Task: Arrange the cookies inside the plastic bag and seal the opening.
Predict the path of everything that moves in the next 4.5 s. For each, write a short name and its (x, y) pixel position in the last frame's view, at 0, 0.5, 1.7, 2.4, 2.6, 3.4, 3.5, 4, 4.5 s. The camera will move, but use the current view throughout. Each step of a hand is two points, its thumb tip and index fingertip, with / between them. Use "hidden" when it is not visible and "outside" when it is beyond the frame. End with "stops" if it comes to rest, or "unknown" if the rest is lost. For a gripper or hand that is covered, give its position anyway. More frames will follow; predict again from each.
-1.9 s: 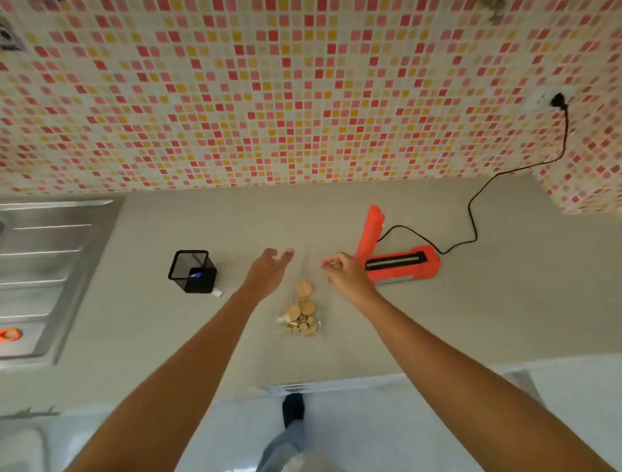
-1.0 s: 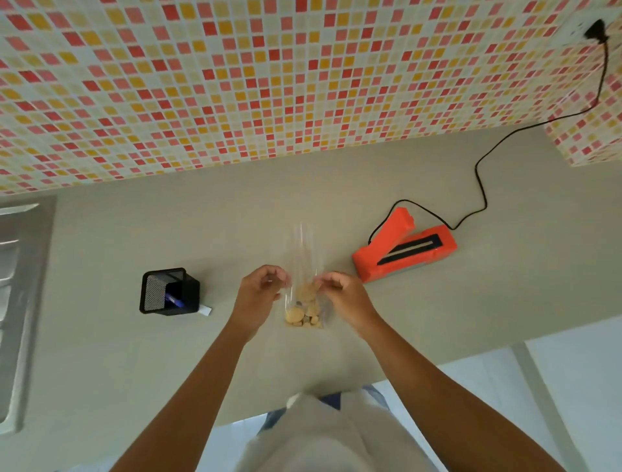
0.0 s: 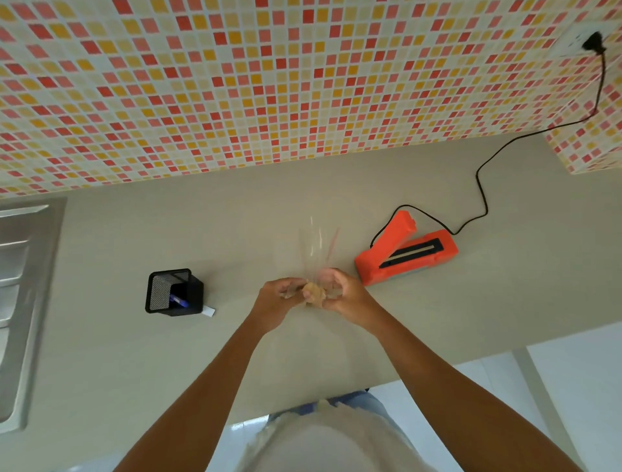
clear plastic bag of cookies: (315, 282) (309, 288) (306, 280) (313, 291) (308, 308) (305, 313) stops
left hand: (310, 295)/(308, 287) (297, 298)/(301, 298) (301, 291)/(300, 280) (304, 303)/(303, 301) (301, 308)/(299, 307) (294, 316)/(288, 323) (293, 315)/(285, 321) (291, 312)/(270, 322) (286, 311)/(270, 318)
right hand: (316, 305)/(318, 276) (304, 297)/(309, 289) (318, 287)/(315, 279) (317, 300)/(318, 300) (314, 306)/(317, 305) (318, 320)/(327, 324) (319, 320)/(332, 325) (315, 320)/(322, 322) (318, 316)/(333, 311)

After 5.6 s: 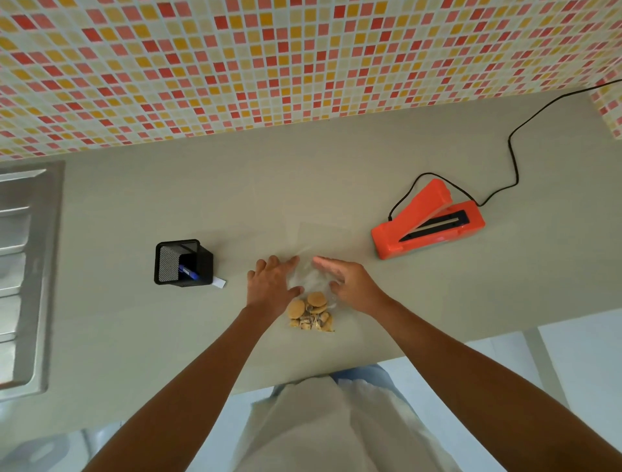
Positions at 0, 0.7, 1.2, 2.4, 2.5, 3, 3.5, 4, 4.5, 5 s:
left hand: (302, 286)/(294, 255) (296, 295)/(301, 283) (340, 315)/(325, 304) (341, 322)/(321, 300) (341, 322)/(324, 301) (341, 322)/(321, 296) (341, 325)/(319, 299) (341, 325)/(319, 303) (341, 327)/(319, 302) (340, 325)/(321, 298)
right hand: (337, 287)/(317, 260) (330, 256)/(310, 266) (332, 247)/(307, 266) (315, 239)/(290, 262) (310, 250)/(288, 275) (322, 214)/(299, 237) (333, 236)/(307, 246) (341, 233)/(315, 251) (349, 215)/(324, 231) (315, 231)/(290, 259)

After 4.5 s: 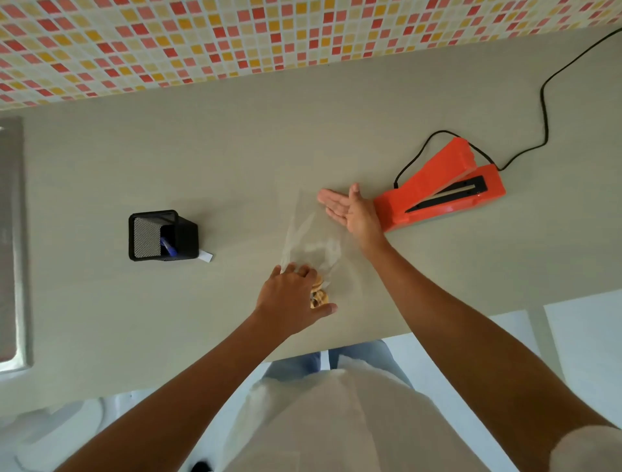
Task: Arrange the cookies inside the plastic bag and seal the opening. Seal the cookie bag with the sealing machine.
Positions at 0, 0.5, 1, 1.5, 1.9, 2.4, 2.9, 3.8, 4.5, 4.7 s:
clear plastic bag of cookies: (315, 255) (313, 259) (314, 253) (312, 258) (313, 258) (314, 258) (307, 256) (370, 265) (461, 258) (458, 254)
left hand: (336, 306)/(313, 278) (335, 304)/(316, 274) (333, 290)/(313, 277) (304, 259)/(302, 232) (306, 257)/(309, 207) (307, 259)/(309, 204) (313, 220)/(285, 182) (358, 233)/(371, 241) (442, 225)/(448, 228) (438, 222)/(443, 223)
right hand: (348, 182)/(320, 199) (308, 201)/(282, 231) (326, 173)/(299, 194) (329, 169)/(300, 192) (349, 214)/(345, 213) (327, 221)/(336, 218) (326, 213)/(322, 217) (410, 237)/(400, 243) (489, 212)/(484, 219) (478, 200)/(474, 211)

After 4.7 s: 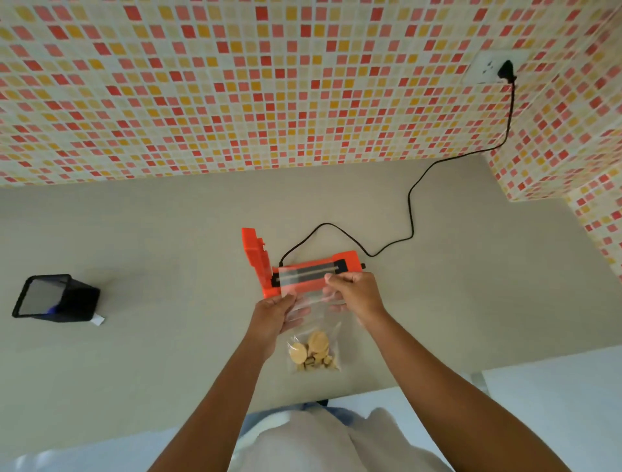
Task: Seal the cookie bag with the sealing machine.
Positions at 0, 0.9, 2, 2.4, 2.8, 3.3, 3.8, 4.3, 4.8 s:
right hand: (326, 277)/(325, 287) (328, 277)/(327, 285) (330, 277)/(331, 285) (330, 275)/(332, 286) (324, 245)/(327, 249) (253, 259)/(234, 243) (287, 245)/(278, 225) (321, 242)/(316, 225) (326, 242)/(320, 225)

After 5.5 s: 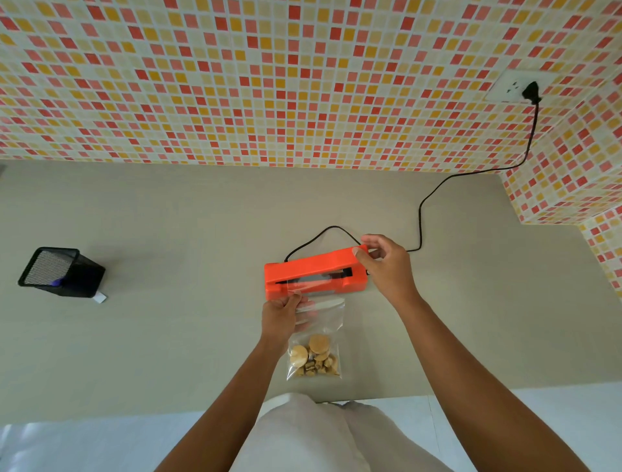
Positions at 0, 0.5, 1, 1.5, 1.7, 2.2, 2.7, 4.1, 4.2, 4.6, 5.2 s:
orange heat sealer with hinged arm: (316, 272) (316, 274) (317, 275) (317, 276) (317, 277) (316, 277) (316, 277) (309, 272) (307, 273) (303, 276) (307, 272)
right hand: (356, 250)/(359, 238) (358, 256)/(362, 250) (357, 260)/(360, 260) (357, 261)/(361, 269) (357, 262)/(361, 269) (358, 260)/(360, 268) (358, 260)/(361, 267) (297, 228)/(305, 230) (282, 228)/(292, 230) (242, 237)/(251, 231) (352, 285)/(356, 304)

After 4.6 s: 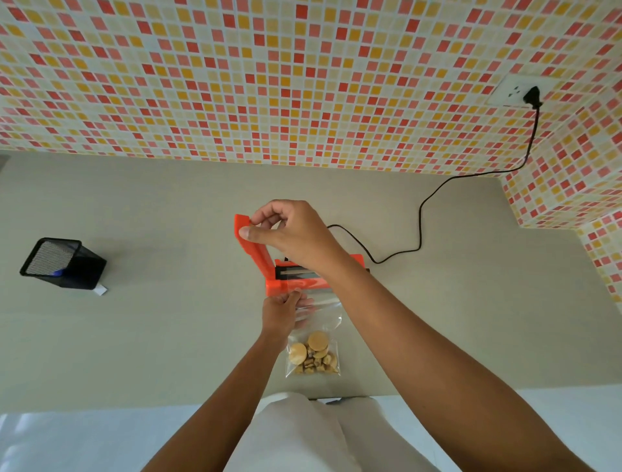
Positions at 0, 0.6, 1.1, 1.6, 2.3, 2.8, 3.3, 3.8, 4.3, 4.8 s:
clear plastic bag of cookies: (314, 327) (315, 327) (315, 327) (319, 313) (316, 304) (313, 299) (293, 307) (189, 308) (168, 282) (186, 284)
left hand: (298, 291)/(306, 297) (298, 289)/(307, 297) (299, 289)/(307, 295) (298, 279)/(308, 282) (296, 285)/(304, 288) (294, 283)/(305, 284) (268, 290)/(279, 294) (167, 290)/(179, 293) (150, 256)/(160, 258) (168, 268)/(168, 268)
right hand: (245, 230)/(254, 225) (352, 282)/(355, 301) (339, 291)/(337, 296) (341, 274)/(337, 275) (331, 269)/(326, 266) (331, 274)/(327, 270) (317, 302)/(317, 299) (213, 307)/(215, 302) (193, 286)/(190, 281) (210, 270)/(208, 266)

